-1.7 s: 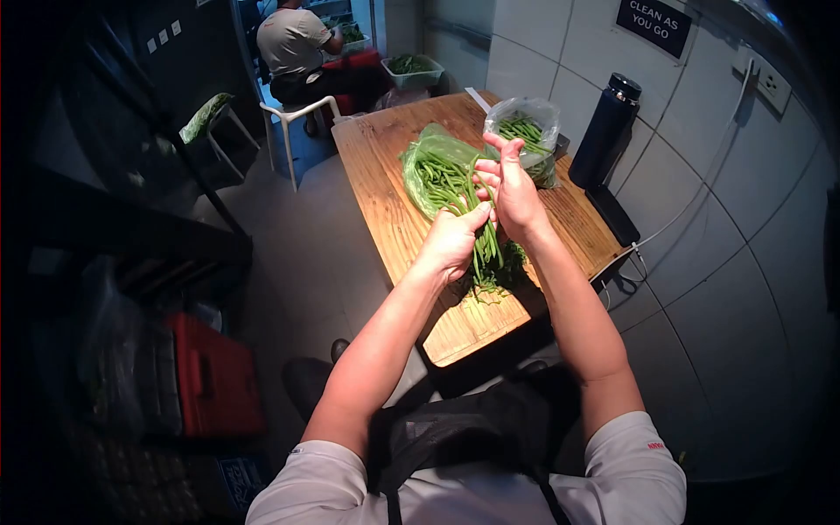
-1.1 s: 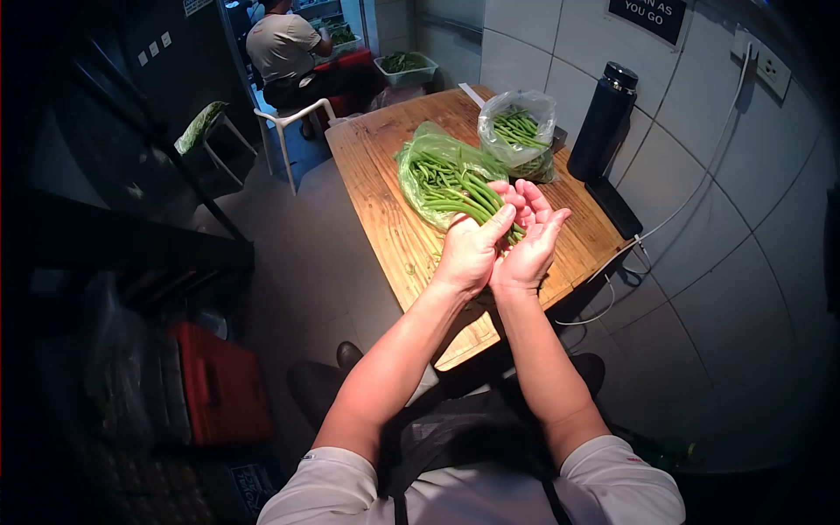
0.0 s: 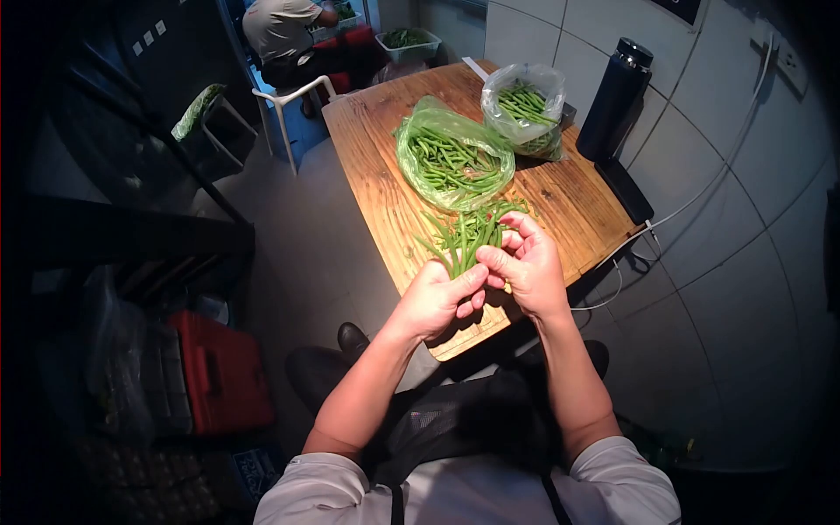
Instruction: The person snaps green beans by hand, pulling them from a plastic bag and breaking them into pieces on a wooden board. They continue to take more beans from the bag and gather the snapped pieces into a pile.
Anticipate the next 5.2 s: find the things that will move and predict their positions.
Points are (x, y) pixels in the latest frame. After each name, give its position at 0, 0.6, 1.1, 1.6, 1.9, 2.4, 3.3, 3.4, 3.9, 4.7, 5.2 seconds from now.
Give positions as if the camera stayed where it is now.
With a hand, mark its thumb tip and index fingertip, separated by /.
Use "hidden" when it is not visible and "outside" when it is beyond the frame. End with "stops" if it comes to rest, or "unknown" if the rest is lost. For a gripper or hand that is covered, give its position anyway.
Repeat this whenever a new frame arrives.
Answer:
bunch of green beans: (463, 257) (454, 287) (455, 289) (449, 285) (446, 288) (442, 288) stops
left hand: (485, 265)/(496, 279) (476, 302)/(485, 285) (475, 299)/(486, 294) (465, 294)/(468, 310) (462, 298)/(464, 311) (459, 295)/(463, 308) (458, 299)/(461, 311) (459, 300)/(464, 312) (460, 301)/(462, 313) (460, 297)/(462, 305) (458, 294)/(462, 301)
right hand: (481, 250)/(489, 221) (469, 276)/(474, 245) (479, 272)/(482, 256) (506, 273)/(508, 260) (517, 285)/(517, 278) (515, 256)/(515, 245) (512, 252)/(508, 244) (507, 257)/(503, 247) (475, 281)/(469, 266) (478, 287)/(475, 275) (504, 235)/(503, 220)

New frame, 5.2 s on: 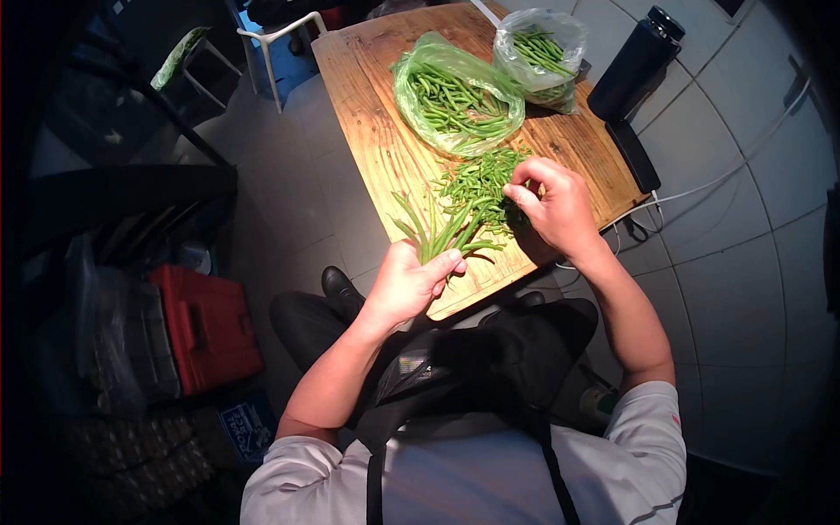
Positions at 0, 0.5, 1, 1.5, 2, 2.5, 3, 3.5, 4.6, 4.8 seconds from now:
bunch of green beans: (437, 240) (434, 240) (434, 240) (435, 240) (444, 243) (442, 239) (439, 236) (443, 238) (454, 249) (457, 253)
left hand: (460, 251)/(463, 259) (455, 252)/(455, 258) (454, 253)/(455, 260) (455, 254)/(455, 258) (462, 254)/(468, 252) (458, 252)/(461, 270) (460, 244)/(465, 261) (460, 247)/(464, 262) (466, 260)/(466, 275) (465, 268)/(462, 283)
right hand: (514, 189)/(515, 173) (506, 223)/(484, 210) (493, 219)/(493, 210) (501, 199)/(495, 180) (492, 204)/(489, 205) (497, 208)/(490, 192) (484, 240)/(478, 226) (503, 175)/(505, 165) (501, 183)/(494, 167) (491, 223)/(469, 208)

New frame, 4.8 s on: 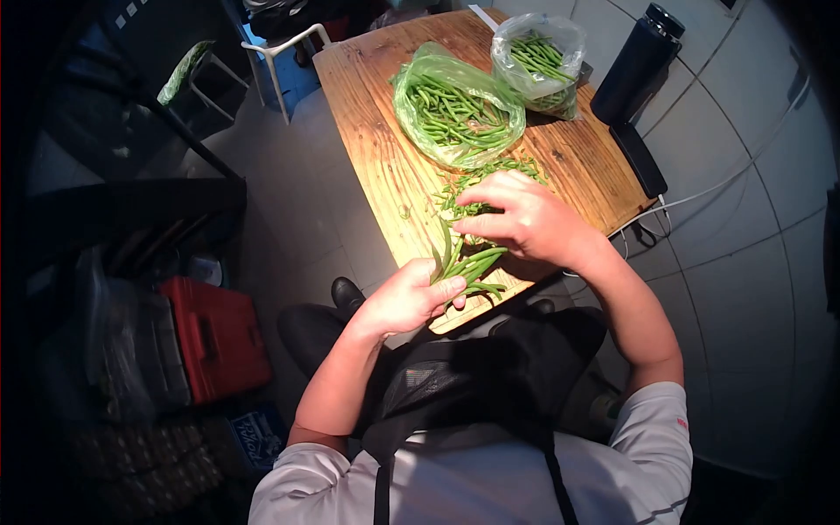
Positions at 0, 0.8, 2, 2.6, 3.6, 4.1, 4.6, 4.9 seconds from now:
bunch of green beans: (457, 268) (453, 265) (454, 264) (457, 268) (472, 243) (480, 268) (469, 272) (480, 242)
left hand: (465, 282)/(462, 297) (462, 278)/(459, 297) (466, 274)/(460, 297) (469, 279)/(461, 301) (485, 277)/(497, 268) (497, 280)/(492, 301) (488, 287)/(492, 293) (473, 257)/(498, 246)
right hand: (489, 237)/(467, 223) (510, 185)/(503, 167) (506, 173)/(503, 158) (482, 254)/(463, 233) (451, 256)/(470, 175) (482, 248)/(469, 228) (472, 263)/(477, 253) (495, 216)/(494, 224)

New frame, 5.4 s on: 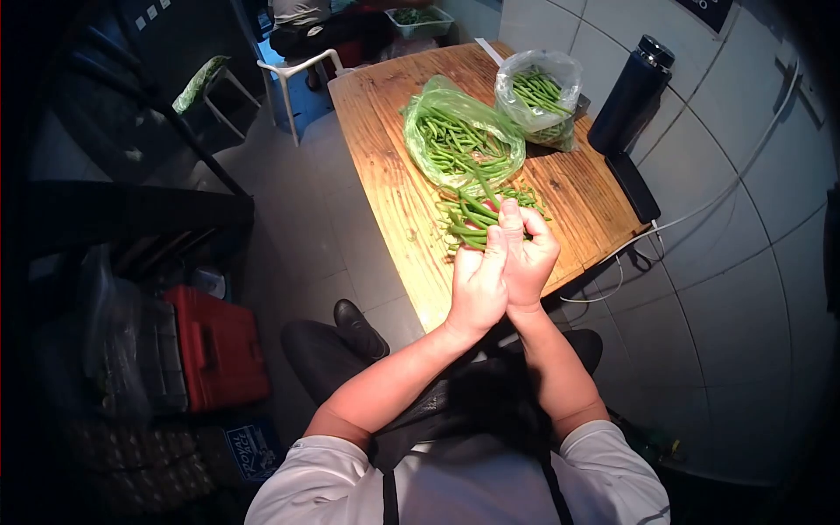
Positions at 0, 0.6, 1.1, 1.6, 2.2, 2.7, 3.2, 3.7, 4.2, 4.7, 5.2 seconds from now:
bunch of green beans: (478, 227) (450, 226) (471, 270) (454, 259) (452, 271) (462, 284) (462, 288) (469, 285) (462, 280) (460, 274) (462, 268)
left hand: (493, 226)/(502, 199) (457, 220)/(471, 223) (470, 260)/(495, 268) (465, 261)/(476, 270) (456, 275)/(471, 286) (479, 289)/(470, 312) (483, 293)/(473, 314) (478, 296)/(488, 299) (474, 276)/(480, 295) (471, 276)/(479, 295) (457, 259)/(471, 259)
right hand: (503, 207)/(494, 215) (493, 239)/(507, 222) (482, 248)/(481, 221) (501, 253)/(501, 240) (509, 240)/(511, 235) (480, 283)/(464, 253) (482, 282)/(487, 273) (506, 216)/(499, 196) (477, 265)/(476, 249) (472, 261)/(472, 233) (477, 258)/(478, 226)

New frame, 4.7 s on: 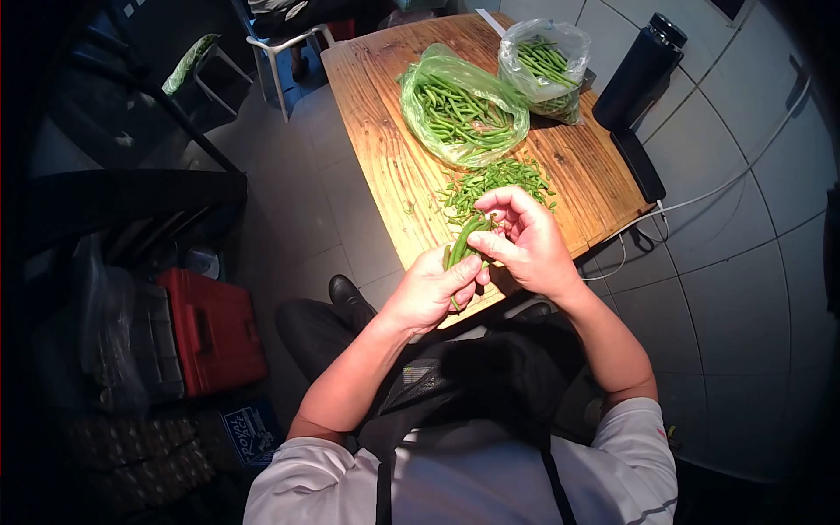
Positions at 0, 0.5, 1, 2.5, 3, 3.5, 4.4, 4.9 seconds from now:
left hand: (474, 252)/(482, 272) (459, 234)/(473, 234) (465, 242)/(470, 240) (458, 241)/(463, 253) (454, 237)/(461, 260) (454, 242)/(457, 261) (454, 246)/(460, 259) (459, 245)/(468, 248)
right hand: (475, 235)/(475, 206) (480, 232)/(482, 198) (489, 227)/(486, 202) (510, 219)/(503, 196) (508, 242)/(500, 228) (518, 197)/(519, 184) (507, 202)/(509, 193) (502, 240)/(492, 220)

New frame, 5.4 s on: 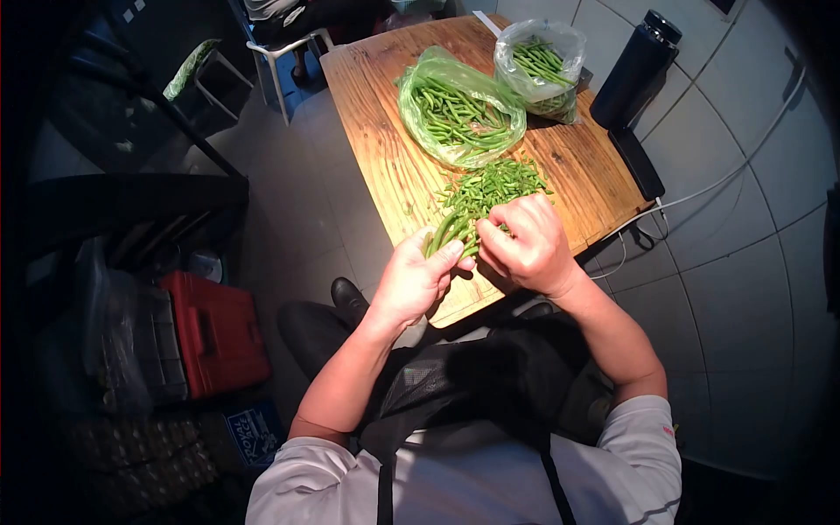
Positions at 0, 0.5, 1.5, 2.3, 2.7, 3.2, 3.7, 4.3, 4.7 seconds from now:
bunch of green beans: (450, 239) (448, 238) (456, 239) (453, 239) (452, 242) (463, 246) stops
left hand: (460, 242)/(464, 241) (456, 243)/(462, 240) (468, 246)/(470, 242) (455, 241)/(463, 242) (457, 248)/(461, 246) (468, 255)/(473, 249) (464, 250)/(471, 244) (467, 250)/(480, 247) (461, 245)/(476, 248)
right hand: (493, 241)/(488, 223) (506, 198)/(506, 187) (484, 218)/(483, 213) (495, 234)/(486, 224) (498, 195)/(500, 185) (494, 238)/(487, 224) (505, 197)/(501, 180) (489, 233)/(483, 221) (498, 192)/(495, 190)

